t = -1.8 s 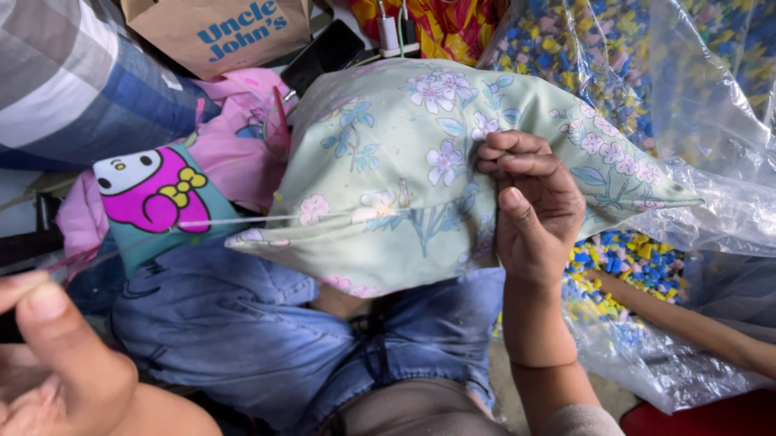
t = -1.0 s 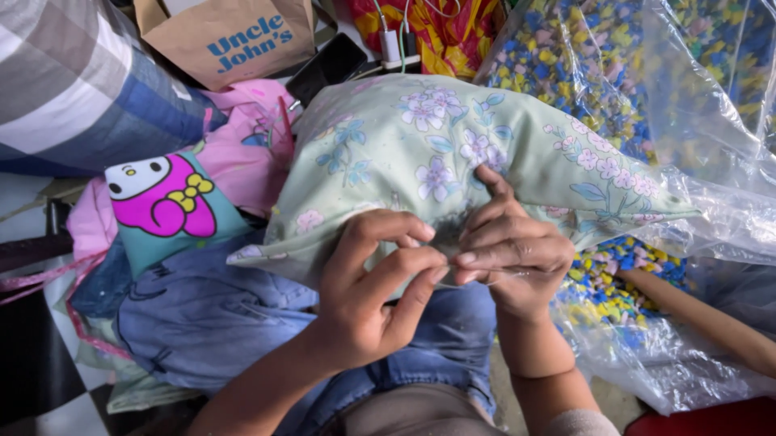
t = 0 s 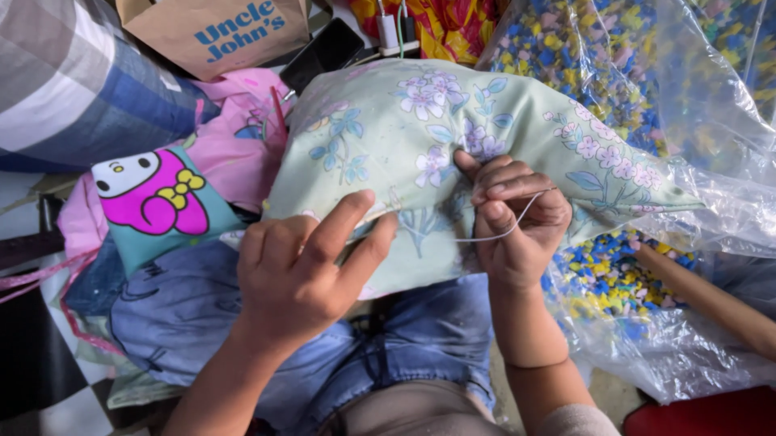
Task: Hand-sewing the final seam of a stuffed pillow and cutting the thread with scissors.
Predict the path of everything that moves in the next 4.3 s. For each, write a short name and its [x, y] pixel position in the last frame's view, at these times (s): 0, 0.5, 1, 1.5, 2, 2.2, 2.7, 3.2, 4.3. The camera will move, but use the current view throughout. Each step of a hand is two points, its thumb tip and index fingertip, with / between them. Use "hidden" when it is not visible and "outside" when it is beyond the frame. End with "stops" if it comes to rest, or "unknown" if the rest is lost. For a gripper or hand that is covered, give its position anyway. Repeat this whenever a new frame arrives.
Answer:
sewing needle with white thread: [479, 203] [486, 195] [521, 248] [478, 242] [429, 221] [429, 220] [427, 222] [422, 221] [420, 222]
left hand: [390, 216]/[387, 222] [384, 230]/[372, 214] [395, 229]/[383, 204] [388, 227]/[378, 217] [383, 220]/[382, 212] [380, 222]/[385, 214] [382, 222]/[384, 216] [382, 222]/[384, 215] [372, 218]/[388, 221]
right hand: [491, 204]/[495, 200] [498, 199]/[496, 191] [539, 258]/[534, 251] [490, 249]/[493, 241] [438, 230]/[441, 218] [442, 228]/[440, 216] [437, 232]/[441, 224] [428, 231]/[436, 222] [438, 212]/[430, 211]

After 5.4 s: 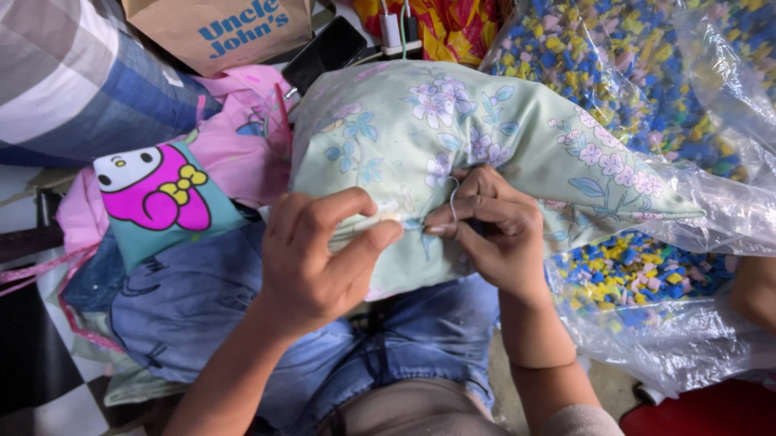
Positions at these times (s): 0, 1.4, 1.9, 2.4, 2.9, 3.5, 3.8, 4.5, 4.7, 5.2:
green floral stuffed pillow: [455, 162] [460, 169] [469, 171] [463, 163] [441, 169] stops
sewing needle with white thread: [417, 226] [222, 318] [442, 233] [464, 210] [432, 227] [424, 230] [424, 230] [414, 219] [411, 220] [411, 225]
left hand: [375, 223]/[396, 226] [214, 342]/[220, 326] [408, 227]/[416, 224] [396, 249]/[375, 213] [364, 223]/[375, 226] [372, 234]/[371, 224] [370, 235]/[370, 225] [369, 237]/[375, 229] [363, 238]/[376, 228] [360, 235]/[377, 228]
right hand: [431, 218]/[431, 219] [549, 199]/[529, 166] [452, 245]/[466, 229] [479, 219]/[475, 213] [451, 237]/[458, 236] [440, 241]/[444, 235] [441, 242]/[444, 234] [424, 221]/[426, 215] [421, 220]/[423, 211] [431, 220]/[427, 213]

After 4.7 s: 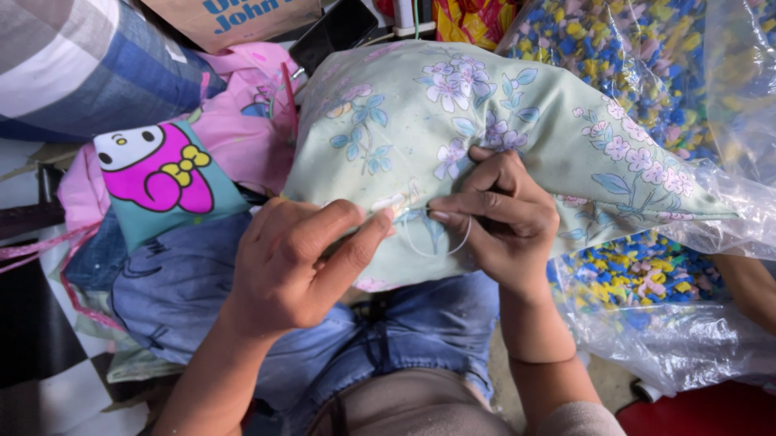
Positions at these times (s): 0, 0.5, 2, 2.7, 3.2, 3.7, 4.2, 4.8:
green floral stuffed pillow: [461, 155] [460, 156] [465, 159] [471, 157] [465, 157] [466, 157] [472, 160] [480, 169]
sewing needle with white thread: [423, 210] [423, 214] [413, 224] [415, 222] [410, 221] [165, 234] [54, 281] [446, 319]
left hand: [373, 226]/[388, 216] [370, 223]/[388, 216] [396, 224]/[389, 228] [416, 236]/[382, 221] [400, 217]/[398, 225] [136, 231]/[158, 226] [84, 290]/[76, 277] [431, 320]/[440, 313]
right hand: [434, 209]/[436, 200] [445, 211]/[441, 203] [420, 227]/[426, 219] [430, 217]/[429, 215] [421, 223]/[425, 219] [493, 200]/[507, 140] [554, 177]/[556, 133] [446, 270]/[474, 270]

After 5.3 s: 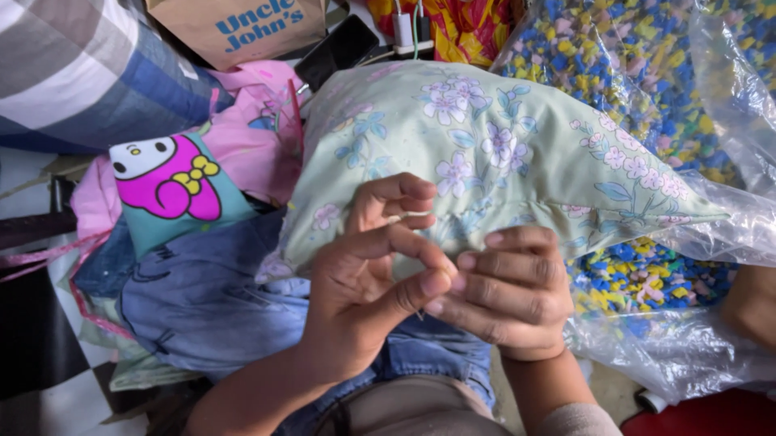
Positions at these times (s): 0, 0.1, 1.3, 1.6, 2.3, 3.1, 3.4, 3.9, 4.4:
sewing needle with white thread: [453, 279] [458, 253] [419, 228] [412, 225] [412, 223] [406, 220] stops
left hand: [440, 279]/[444, 265] [424, 284]/[424, 242] [367, 228]/[367, 213] [369, 231]/[368, 216] [366, 231]/[367, 218] [359, 229]/[371, 225] stops
right hand: [447, 289]/[437, 309] [461, 283]/[462, 286] [440, 232]/[448, 225] [434, 230]/[442, 227] [435, 230]/[443, 227] [418, 225]/[424, 226] [428, 215]/[420, 212] stops

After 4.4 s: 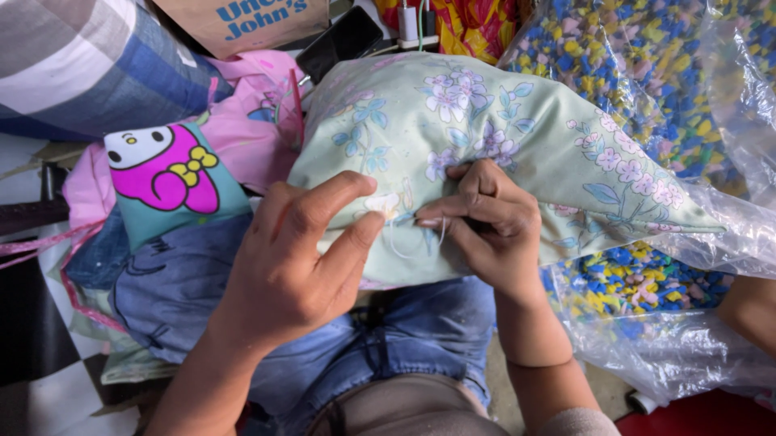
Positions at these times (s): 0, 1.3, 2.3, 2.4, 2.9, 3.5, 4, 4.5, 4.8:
green floral stuffed pillow: [464, 157] [477, 160] [483, 166] [487, 164] [484, 164] [474, 156] stops
sewing needle with white thread: [410, 217] [405, 233] [73, 324] [116, 319] [425, 283] [413, 216] [430, 218] [418, 215] [417, 215]
left hand: [364, 224]/[375, 217] [362, 229]/[379, 233] [94, 374]/[72, 292] [231, 367]/[224, 334] [414, 268]/[419, 271] [370, 222]/[377, 214] [365, 220]/[370, 216] [369, 227]/[372, 221] [370, 233]/[374, 226]
right hand: [432, 209]/[423, 210] [413, 237]/[414, 221] [534, 174]/[567, 132] [542, 177]/[575, 157] [460, 285]/[444, 269] [422, 222]/[431, 211] [443, 222]/[445, 213] [436, 224]/[436, 213] [436, 205]/[436, 206]

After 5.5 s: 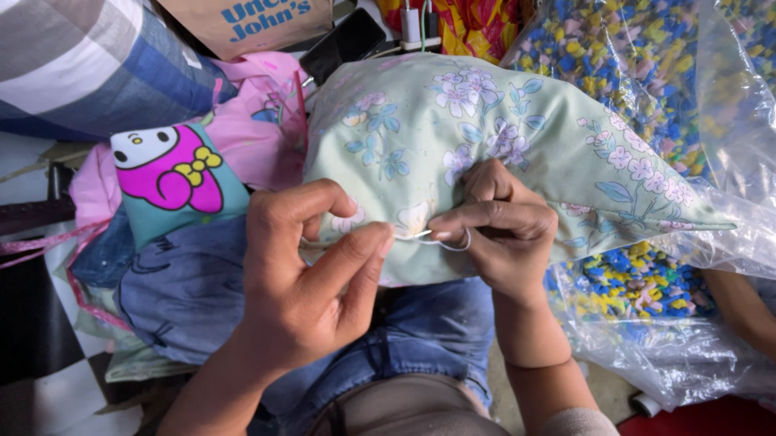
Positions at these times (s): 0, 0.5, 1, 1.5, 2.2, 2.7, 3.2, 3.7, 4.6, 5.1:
green floral stuffed pillow: [473, 160] [477, 158] [476, 169] [472, 177] [493, 177] [495, 176] [508, 187] [508, 187] [494, 182] [484, 175]
sewing needle with white thread: [415, 234] [418, 244] [256, 271] [274, 294] hidden hidden hidden hidden [557, 249] [464, 247]
left hand: [380, 239]/[383, 232] [403, 249]/[407, 243] [237, 272]/[242, 251] [253, 276]/[274, 294] [373, 236]/[326, 198] [345, 246]/[296, 162] [339, 290]/[345, 189] [471, 326]/[475, 214] [373, 259]/[338, 243] [333, 266]/[373, 239]
right hand: [438, 231]/[436, 214] [433, 237]/[430, 228] [535, 215]/[536, 210] [717, 244]/[652, 225] [767, 205]/[680, 200] [765, 188]/[681, 188] [676, 220]/[653, 273] [450, 309]/[453, 300] [577, 262]/[577, 251] [485, 248]/[472, 246]

